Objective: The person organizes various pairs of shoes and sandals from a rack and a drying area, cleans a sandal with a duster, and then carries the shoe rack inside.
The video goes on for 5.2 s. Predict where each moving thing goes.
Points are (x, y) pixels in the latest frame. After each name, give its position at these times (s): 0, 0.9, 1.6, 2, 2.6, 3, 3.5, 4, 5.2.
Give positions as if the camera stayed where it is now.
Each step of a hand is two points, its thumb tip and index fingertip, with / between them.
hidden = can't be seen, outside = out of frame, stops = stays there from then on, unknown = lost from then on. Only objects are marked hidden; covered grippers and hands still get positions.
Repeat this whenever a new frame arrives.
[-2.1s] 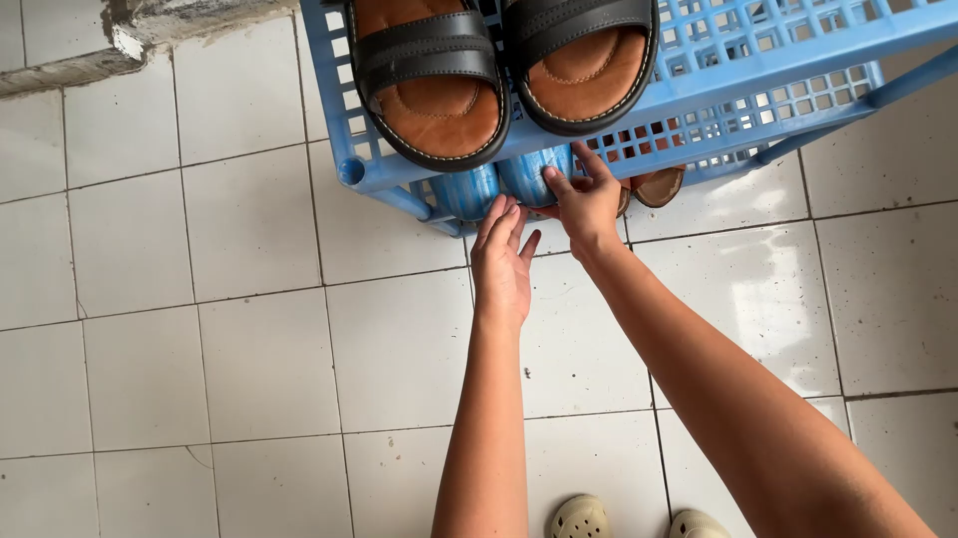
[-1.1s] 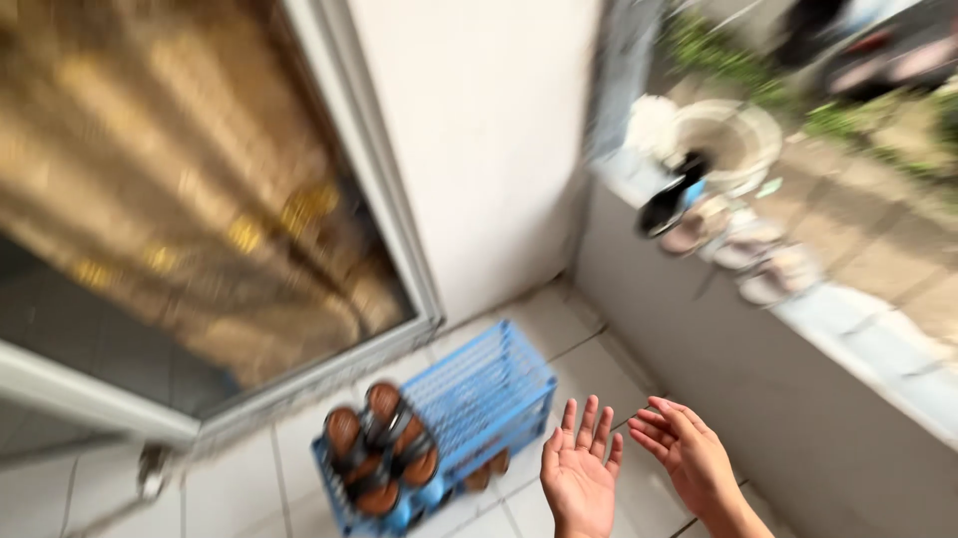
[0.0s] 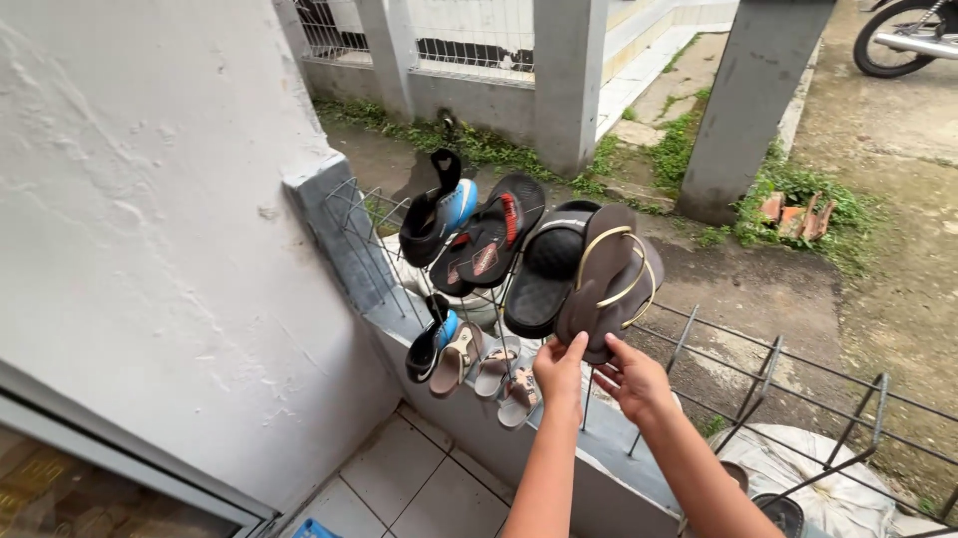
black flip-flop with red strap: (501, 229) (501, 229) (497, 232) (484, 216) (385, 231) (213, 492) outside outside outside
black flip-flop with red strap: (458, 262) (458, 262) (452, 268) (452, 272) (338, 313) outside outside outside outside
left hand: (580, 334)/(571, 332) (480, 302)/(489, 316) (442, 288)/(445, 293) (448, 286)/(452, 280) (309, 402)/(308, 391) outside outside outside outside
right hand: (611, 337)/(607, 345) (576, 269)/(585, 252) (478, 263)/(475, 287) (472, 240)/(486, 251) (446, 304)/(454, 305) (345, 455)/(348, 444) outside outside outside

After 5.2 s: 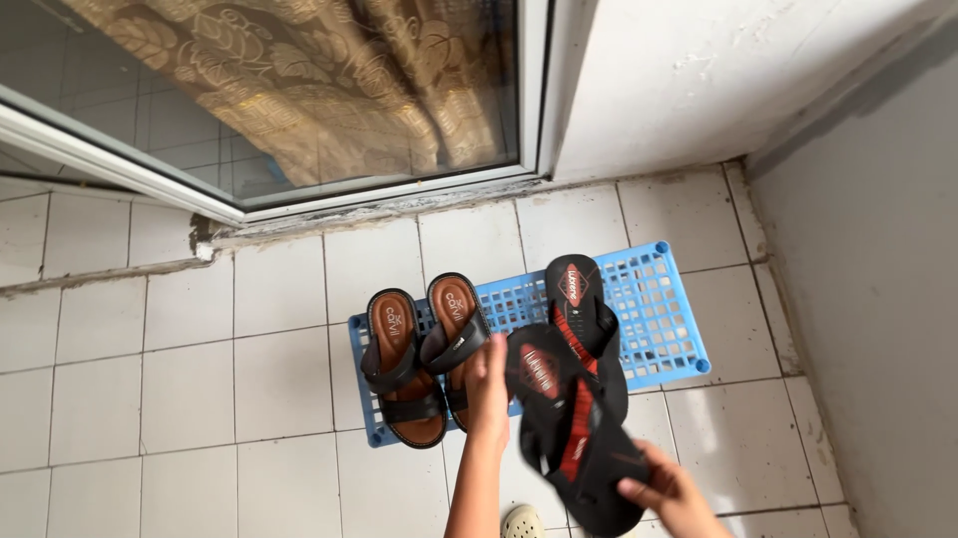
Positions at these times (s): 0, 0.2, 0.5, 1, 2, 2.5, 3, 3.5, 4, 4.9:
black flip-flop with red strap: (585, 323) (585, 323) (587, 334) (545, 331) (537, 333) stops
black flip-flop with red strap: (576, 430) (656, 366) (671, 325) (614, 322) (615, 307) stops
left hand: (507, 340)/(513, 343) (514, 370)/(518, 365) (584, 407)/(574, 409) (549, 401)/(549, 400) (611, 400)/(590, 378) outside unknown
right hand: (625, 484)/(623, 444) (695, 426)/(696, 397) (698, 370)/(702, 341) (648, 365)/(655, 331) (689, 384)/(720, 352) outside unknown

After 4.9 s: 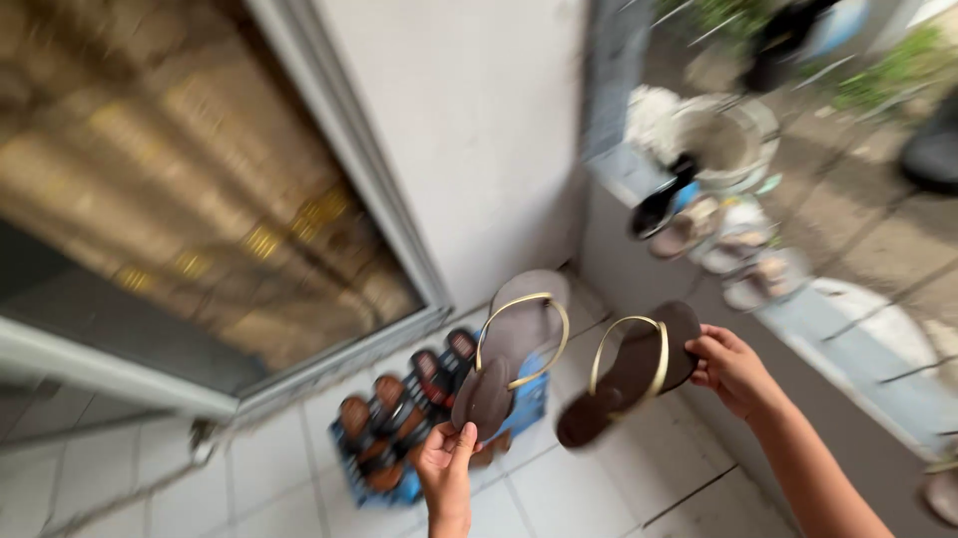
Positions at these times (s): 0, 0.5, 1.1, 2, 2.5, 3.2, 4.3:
brown flip-flop with gold strap: (512, 351) (404, 461) (433, 421) (481, 370) stops
brown flip-flop with gold strap: (629, 374) (480, 402) (441, 382) stops
small grey sandal with pink bow: (766, 279) (766, 279) (766, 279) (766, 279) (766, 279) (766, 279) (718, 316)
left hand: (471, 426)/(472, 423) (389, 512)/(389, 517) (384, 461)/(391, 462) (435, 412)/(438, 405) (480, 378)/(488, 360) (744, 300)/(753, 283) (675, 283)/(670, 291)
right hand: (693, 342)/(687, 330) (495, 422)/(518, 400) (480, 382)/(492, 377) (491, 400)/(519, 402) (586, 359)/(578, 355) (909, 311)/(887, 305) (754, 357)/(744, 355)

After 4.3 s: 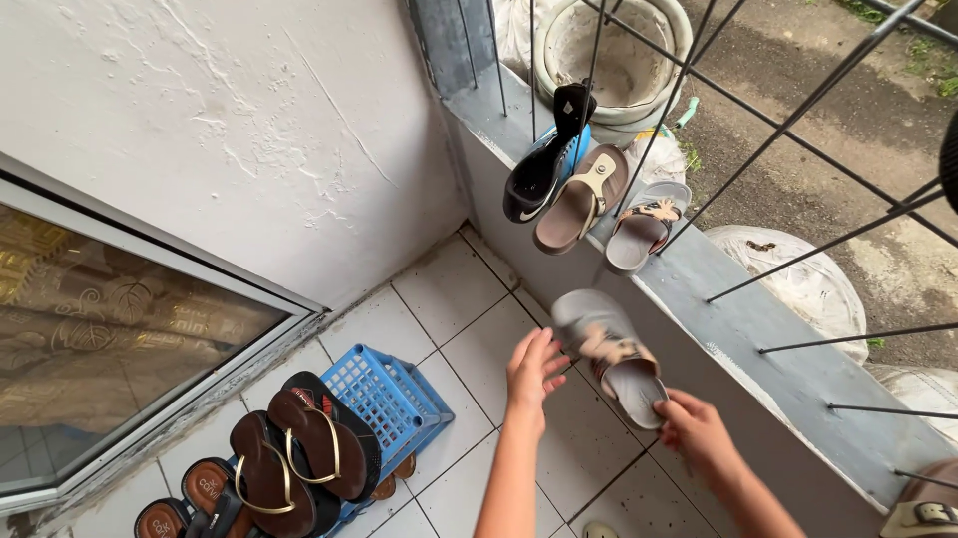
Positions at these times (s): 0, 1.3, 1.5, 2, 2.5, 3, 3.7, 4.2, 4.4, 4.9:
small grey sandal with pink bow: (611, 359) (409, 456) (313, 524) outside outside outside outside outside (384, 516) hidden
small grey sandal with pink bow: (647, 226) (506, 394) (408, 456) outside outside outside outside outside (394, 522) hidden
left hand: (540, 333)/(541, 331) (422, 520)/(416, 506) outside outside outside outside outside outside outside outside
right hand: (662, 404)/(650, 396) (570, 384)/(578, 377) (463, 396)/(465, 382) (184, 484)/(198, 469) (179, 492)/(190, 472) outside outside outside/(389, 526) (375, 505)/(377, 483) (346, 496)/(335, 489)

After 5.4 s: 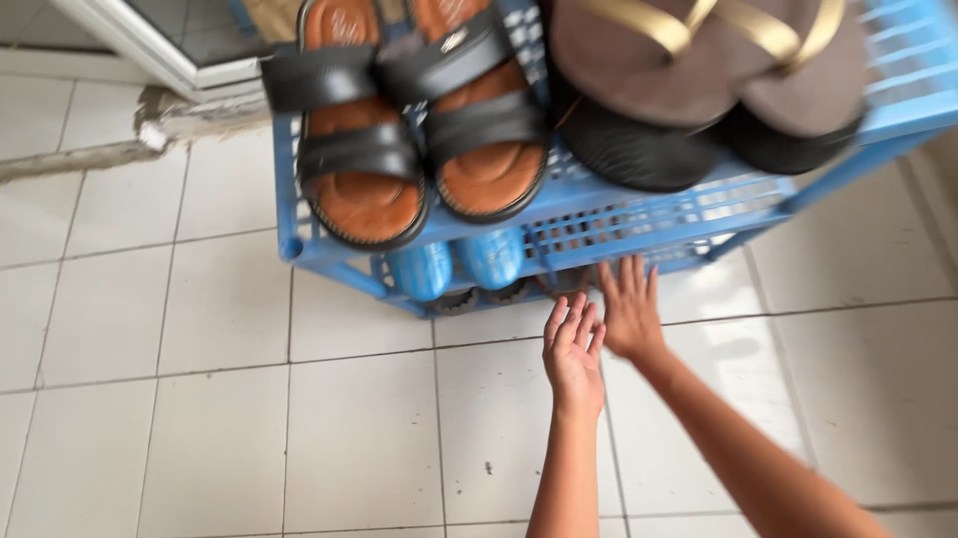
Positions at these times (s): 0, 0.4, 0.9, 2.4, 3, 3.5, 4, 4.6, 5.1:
left hand: (570, 313)/(564, 295) (799, 330)/(765, 290) unknown
right hand: (583, 300)/(602, 251) (908, 387)/outside unknown

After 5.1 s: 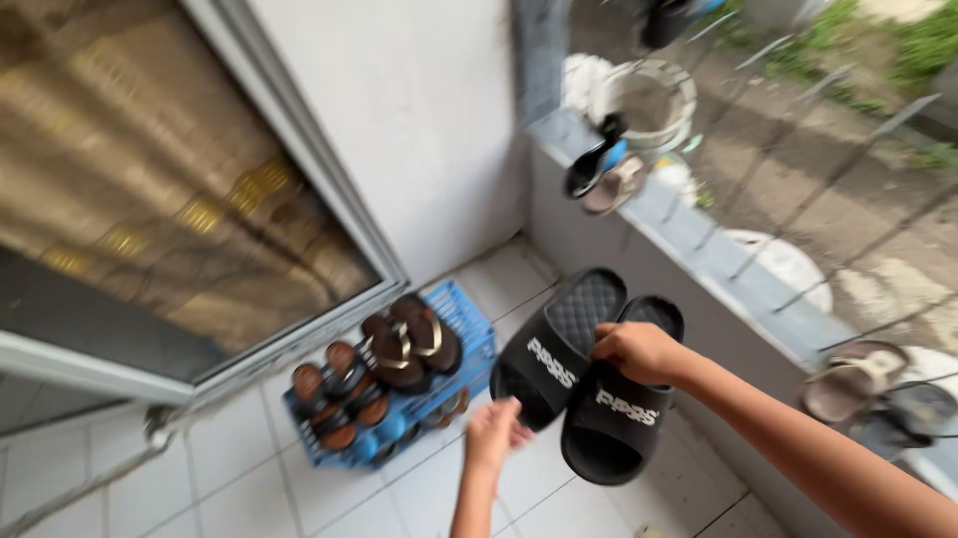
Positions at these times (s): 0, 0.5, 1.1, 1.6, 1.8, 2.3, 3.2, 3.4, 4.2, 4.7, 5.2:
black slide with white lettering: (557, 348) (454, 450) (448, 433) (425, 418) (422, 416) (422, 412) (406, 385) (399, 374) hidden hidden hidden
black slide with white lettering: (624, 393) (514, 456) (490, 419) (461, 395) (457, 390) (458, 385) (435, 367) (424, 359) hidden hidden hidden
left hand: (512, 403)/(514, 410) (472, 498)/(492, 499) (460, 465)/(482, 456) (422, 415)/(445, 405) (415, 405)/(431, 393) (423, 388)/(427, 384) (433, 354)/(460, 332) (466, 332)/(495, 310) (804, 407)/(823, 409) (853, 434)/(858, 433) (852, 456)/(833, 449)
right hand: (615, 363)/(596, 361) (491, 445)/(487, 451) (474, 419)/(467, 425) (491, 424)/(476, 422) (482, 415)/(470, 411) (482, 409)/(470, 406) (508, 343)/(506, 330) (545, 317)/(544, 303) (891, 498)/(876, 489) (832, 455)/(816, 459) (879, 485)/(876, 489)

